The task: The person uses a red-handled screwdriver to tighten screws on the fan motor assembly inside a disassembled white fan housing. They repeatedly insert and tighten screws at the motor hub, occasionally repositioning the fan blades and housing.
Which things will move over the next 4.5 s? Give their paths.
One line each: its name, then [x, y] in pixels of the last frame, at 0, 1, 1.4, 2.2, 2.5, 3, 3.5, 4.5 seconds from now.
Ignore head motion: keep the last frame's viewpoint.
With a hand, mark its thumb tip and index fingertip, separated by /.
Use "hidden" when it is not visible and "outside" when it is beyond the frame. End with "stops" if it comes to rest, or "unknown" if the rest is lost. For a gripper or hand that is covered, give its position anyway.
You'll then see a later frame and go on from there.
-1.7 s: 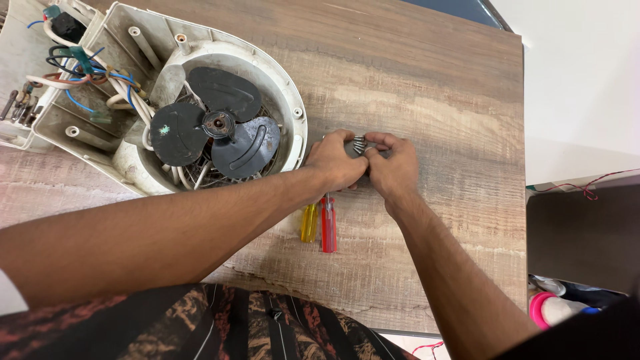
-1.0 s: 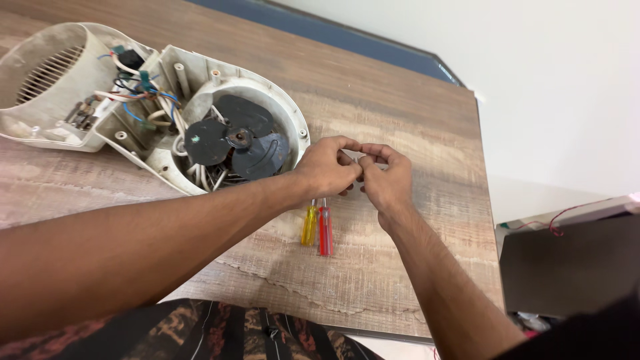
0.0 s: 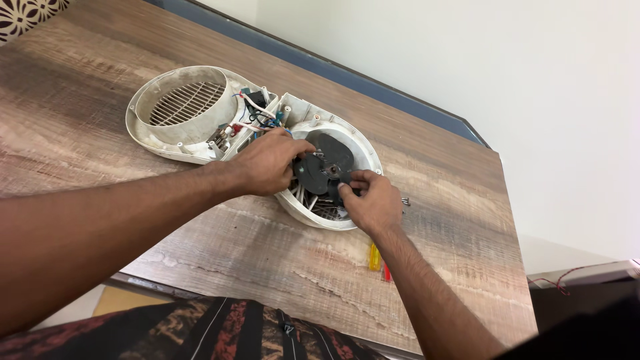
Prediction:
white fan housing: [310, 165] [317, 163] [316, 160] [320, 164] [331, 158] [332, 147] [303, 135] [264, 129]
white grille cover: [192, 112] [192, 112] [192, 112] [207, 95] [228, 128] [202, 169] [212, 226] [316, 244]
black fan blade and motor assembly: [332, 171] [343, 168] [341, 167] [342, 167] [353, 163] [352, 142] [315, 122] [270, 107]
left hand: [284, 168]/[309, 149] [294, 179]/[309, 150] [290, 179]/[313, 142] [308, 134]/[326, 115] [313, 120]/[338, 103] [311, 124]/[306, 99] [275, 125]/[259, 119] [248, 152]/[238, 155]
right hand: [343, 190]/[351, 179] [346, 193]/[361, 169] [334, 190]/[360, 174] [346, 187]/[356, 202] [332, 202]/[331, 220] [365, 195]/[367, 203] [325, 172]/[339, 180] [348, 168]/[353, 157]

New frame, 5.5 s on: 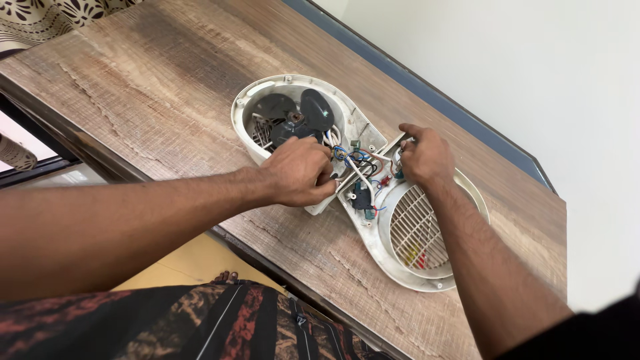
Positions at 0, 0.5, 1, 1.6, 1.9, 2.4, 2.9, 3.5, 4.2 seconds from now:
white fan housing: [305, 140] [296, 136] [289, 140] [293, 143] [293, 143] [293, 143] [293, 143] [303, 145] [307, 148]
white grille cover: [420, 220] [421, 195] [409, 181] [408, 174] [417, 177] [417, 177] [417, 177] [420, 175] [418, 163]
black fan blade and motor assembly: [295, 118] [280, 126] [272, 137] [268, 136] [295, 143] [294, 140] [294, 139] [295, 139] [297, 144]
left hand: [327, 184]/[309, 188] [340, 188]/[324, 195] [348, 191]/[330, 201] [331, 161]/[338, 159] [282, 133]/[297, 125] [273, 154]/[287, 135] [271, 134]/[260, 101] [267, 130]/[244, 103] [270, 140]/[244, 115]
right hand: [406, 145]/[402, 127] [398, 128]/[388, 109] [387, 120]/[383, 100] [383, 164]/[378, 193] [324, 169]/[325, 156] [335, 166]/[332, 144] [361, 162]/[389, 165] [376, 183]/[392, 170] [388, 174]/[390, 164]

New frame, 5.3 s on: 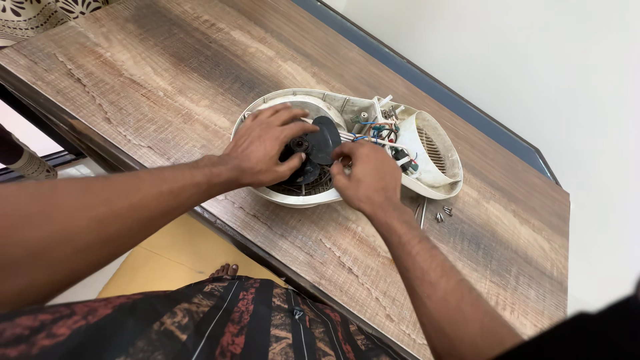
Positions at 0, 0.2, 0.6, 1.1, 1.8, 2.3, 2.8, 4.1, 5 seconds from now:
black fan blade and motor assembly: [302, 147] [304, 148] [306, 146] [318, 150] [319, 160] stops
red-handled screwdriver: [423, 214] [423, 214] [423, 214] [423, 214] [423, 214] [429, 245] [444, 256] [567, 217] [485, 169]
left hand: [299, 161]/[313, 127] [299, 167]/[312, 139] [302, 169]/[312, 139] [329, 154]/[332, 135] [424, 212]/[419, 220] [419, 204]/[412, 222] [427, 211]/[413, 220] [474, 209]/[472, 198] [419, 168]/[421, 165]
right hand: [340, 167]/[335, 159] [344, 170]/[337, 158] [342, 174]/[338, 154] [374, 151]/[376, 144] [440, 235]/[434, 232] [414, 243]/[417, 241] [425, 247]/[423, 251] [548, 169]/[548, 172] [490, 138]/[499, 137]

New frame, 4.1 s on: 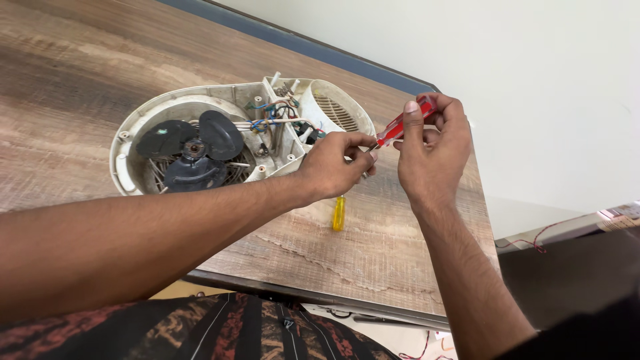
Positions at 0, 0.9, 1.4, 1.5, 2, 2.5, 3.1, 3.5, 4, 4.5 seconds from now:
black fan blade and motor assembly: [194, 149] [194, 149] [202, 149] [208, 149] [215, 149] [210, 146] [208, 145] [213, 149] [216, 154] [217, 153]
red-handled screwdriver: [398, 126] [335, 103] [299, 106] [296, 106] [265, 108] [240, 117] [232, 124] [247, 122] [242, 119] [245, 116]
small metal screw: hidden hidden [251, 144] [252, 144] [242, 153] hidden hidden hidden hidden hidden
left hand: [376, 154]/[376, 146] [316, 129]/[319, 127] [247, 156]/[249, 111] [231, 168]/[241, 126] [233, 172]/[241, 146] [237, 172]/[244, 146] [240, 170]/[247, 147] [252, 168]/[252, 154] [258, 159]/[259, 148] [259, 159]/[259, 145]
right hand: [413, 99]/[418, 103] [360, 84]/[372, 82] [331, 87]/[342, 83] [326, 89]/[337, 85] [291, 96]/[307, 90] [259, 117]/[274, 108] [250, 131]/[266, 118] [257, 125]/[283, 113] [245, 117]/[268, 110] [253, 113]/[286, 120]

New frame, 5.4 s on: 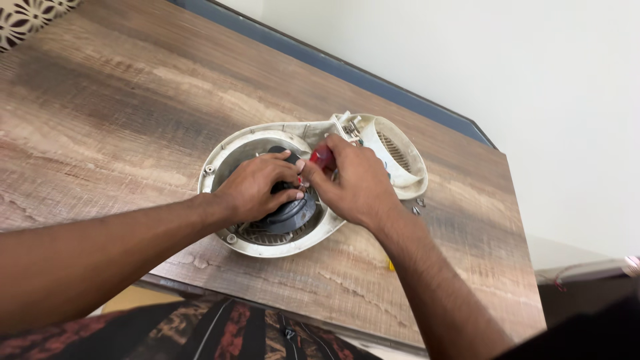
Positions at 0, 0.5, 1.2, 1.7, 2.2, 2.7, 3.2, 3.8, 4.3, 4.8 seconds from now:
right hand: [299, 165]/[321, 162] [310, 151]/[333, 158] [319, 164]/[310, 145] [308, 155]/[336, 126] [312, 146]/[332, 153] [323, 161]/[317, 145] [312, 154]/[349, 137] [318, 159]/[331, 151] [325, 169]/[309, 149] [309, 161]/[345, 158]

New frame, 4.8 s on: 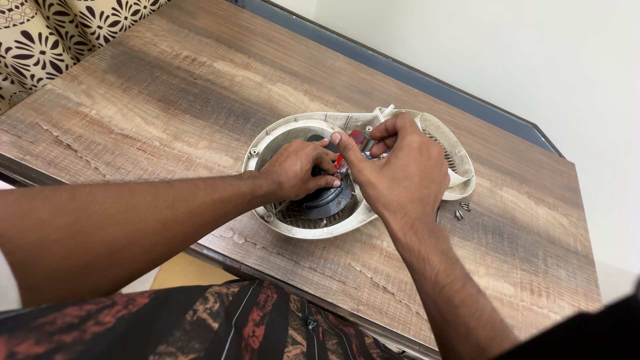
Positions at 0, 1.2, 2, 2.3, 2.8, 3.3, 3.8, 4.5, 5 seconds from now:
right hand: [341, 144]/[376, 143] [337, 143]/[383, 131] [368, 151]/[361, 131] [365, 153]/[360, 120] [355, 131]/[393, 138] [351, 135]/[370, 137] [362, 142]/[356, 119] [354, 130]/[377, 134] [363, 141]/[349, 127]

